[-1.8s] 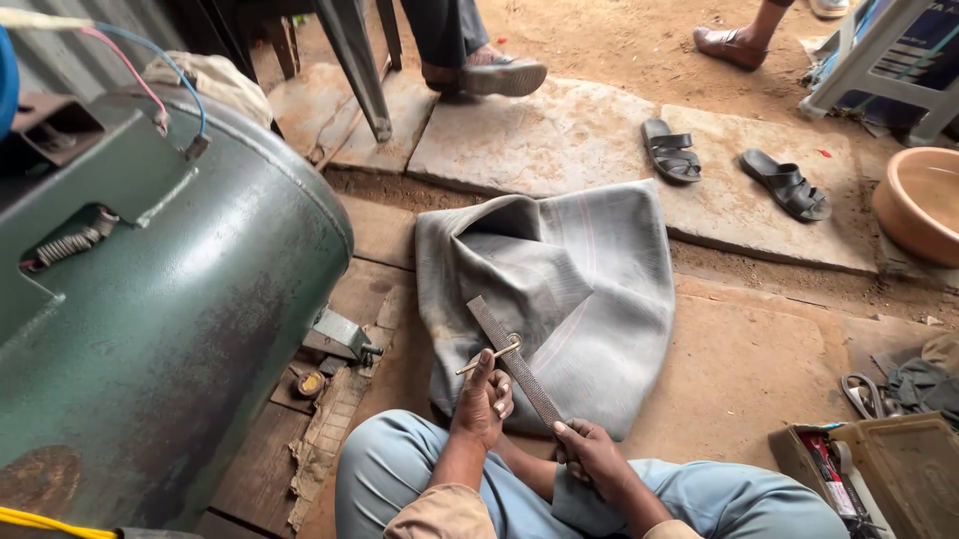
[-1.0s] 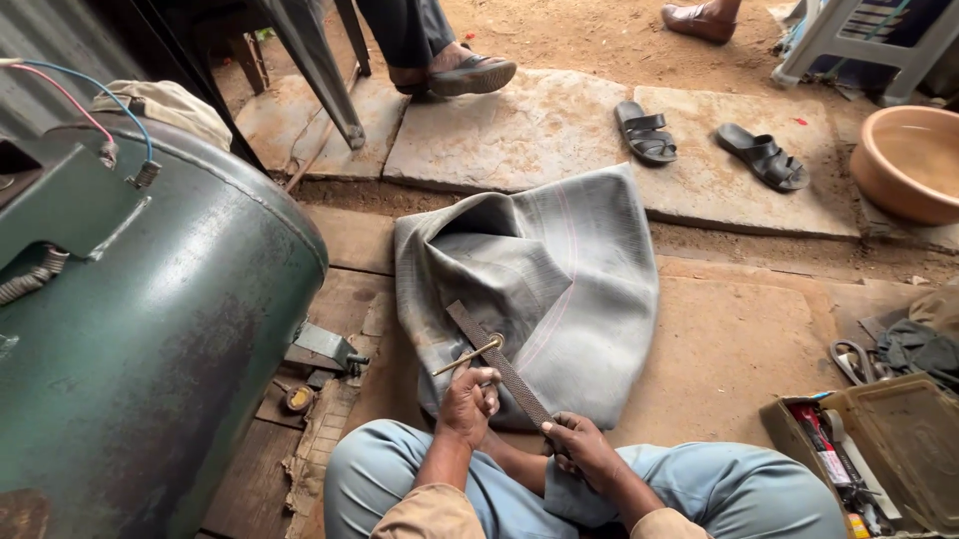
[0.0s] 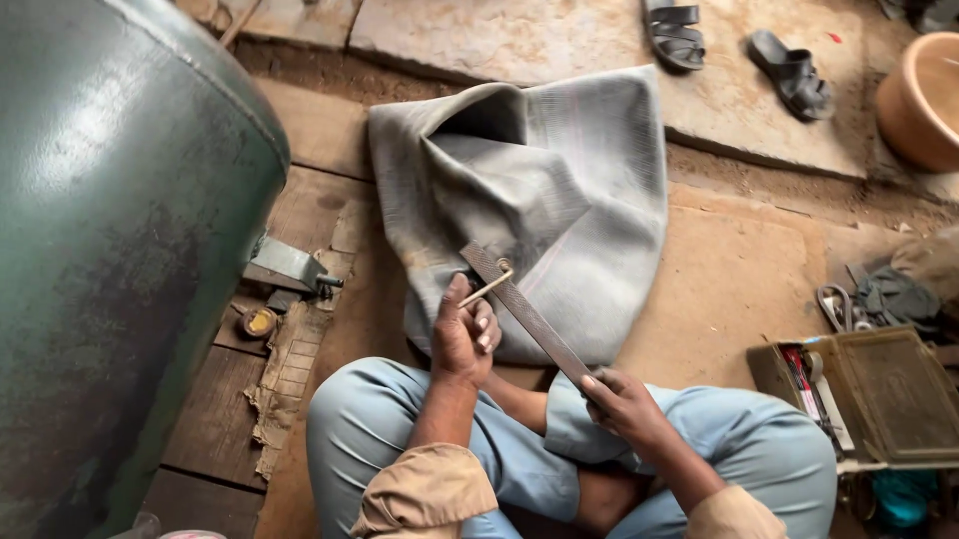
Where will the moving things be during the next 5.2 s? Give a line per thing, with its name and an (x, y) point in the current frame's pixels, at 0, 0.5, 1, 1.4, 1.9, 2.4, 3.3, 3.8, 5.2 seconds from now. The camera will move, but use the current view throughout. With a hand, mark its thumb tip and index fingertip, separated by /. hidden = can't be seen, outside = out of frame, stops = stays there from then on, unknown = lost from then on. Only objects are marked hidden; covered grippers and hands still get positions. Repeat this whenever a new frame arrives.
flat metal file: (527, 314) (472, 233) (474, 226) (530, 309) (510, 285) (465, 216) (528, 315) (505, 297) (529, 328)
grey rubber inner tube with brass valve: (521, 207) (547, 210) (554, 198) (519, 193) (513, 199) (521, 204) (512, 200) (518, 220) (529, 211)
left hand: (451, 277)/(472, 295) (472, 284)/(494, 290) (501, 286)/(501, 280) (500, 291)/(483, 274) (507, 298)/(485, 272) (504, 298)/(487, 277) (500, 303)/(476, 272) (487, 298)/(477, 274) (452, 296)/(481, 295)
right hand: (585, 379)/(587, 399) (530, 300)/(538, 328) (522, 293)/(523, 322) (588, 374)/(588, 396) (571, 346)/(580, 376) (520, 289)/(525, 317) (586, 376)/(593, 403) (568, 354)/(576, 384) (586, 380)/(587, 402)

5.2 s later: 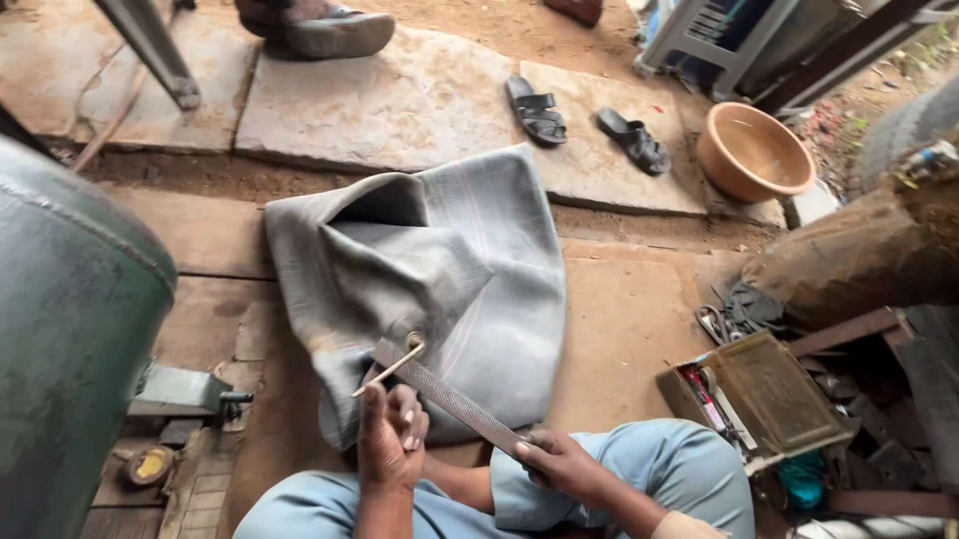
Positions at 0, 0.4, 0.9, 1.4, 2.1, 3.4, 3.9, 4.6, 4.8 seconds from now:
flat metal file: (453, 403) (381, 330) (359, 311) (408, 366) (398, 351) (377, 333) (435, 388) (403, 361) (365, 320)
grey rubber inner tube with brass valve: (429, 292) (421, 294) (420, 292) (408, 292) (412, 297) (413, 294) (401, 294) (406, 296) (409, 299)
left hand: (365, 391)/(396, 383) (369, 393)/(387, 392) (368, 385)/(396, 378) (358, 386)/(395, 372) (365, 384)/(397, 380) (384, 372)/(402, 384) (375, 378)/(402, 383) (359, 379)/(389, 395) (353, 379)/(390, 398)
right hand: (517, 443)/(522, 464) (452, 386)/(464, 409) (426, 374)/(442, 407) (472, 431)/(482, 452) (454, 409)/(468, 441) (433, 393)/(441, 423) (497, 464)/(490, 452) (459, 422)/(471, 450) (433, 386)/(446, 415)

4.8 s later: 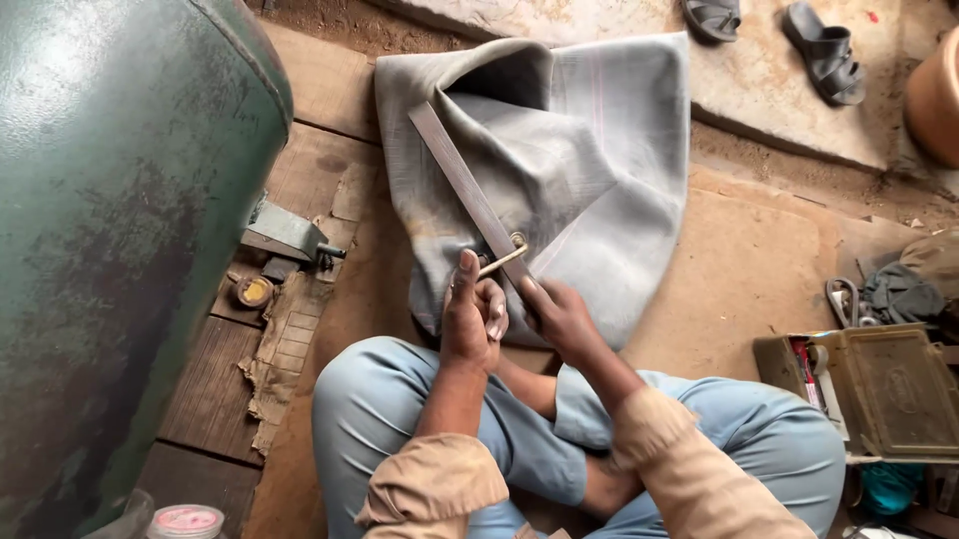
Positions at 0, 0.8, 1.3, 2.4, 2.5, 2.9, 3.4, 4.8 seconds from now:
flat metal file: (472, 196) (524, 288) (471, 206) (477, 226) (464, 198) (519, 282) (534, 294) (541, 317)
left hand: (459, 252)/(487, 282) (454, 255)/(485, 259) (457, 255)/(483, 279) (461, 251)/(489, 275) (459, 248)/(483, 286) (454, 258)/(496, 285) (452, 253)/(484, 266) (467, 235)/(488, 246)
right hand: (527, 282)/(530, 314) (574, 353)/(576, 384) (526, 278)/(526, 307) (528, 296)/(531, 327) (521, 268)/(525, 299) (576, 353)/(579, 382) (594, 355)/(599, 386) (589, 395)/(586, 422)

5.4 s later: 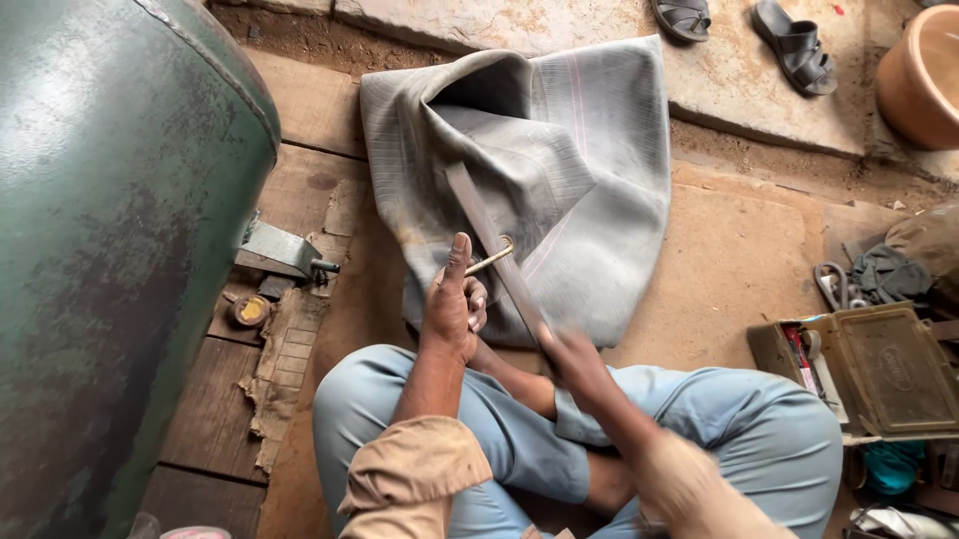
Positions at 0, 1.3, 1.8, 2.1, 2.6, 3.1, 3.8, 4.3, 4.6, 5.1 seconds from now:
flat metal file: (501, 255) (481, 229) (612, 351) (657, 345) (625, 332) (614, 310) (611, 317) (615, 315) (613, 317) (584, 354)
grey rubber inner tube with brass valve: (520, 187) (519, 189) (509, 156) (533, 147) (532, 158) (534, 178) (558, 185) (556, 182) (551, 181) (550, 188)
left hand: (459, 240)/(481, 252) (450, 251)/(474, 271) (453, 257)/(465, 273) (432, 246)/(455, 252) (475, 255)/(494, 275) (542, 297)/(514, 276) (531, 324)/(510, 286) (531, 322)/(513, 304) (517, 288)/(502, 271) (488, 277)/(506, 267)
right hand: (544, 330)/(549, 359) (530, 300)/(534, 330) (659, 414)/(659, 437) (682, 408)/(678, 446) (659, 390)/(649, 426) (651, 378)/(641, 411) (650, 381)/(644, 412) (653, 382)/(648, 414) (655, 384)/(649, 417) (641, 425)/(644, 458)

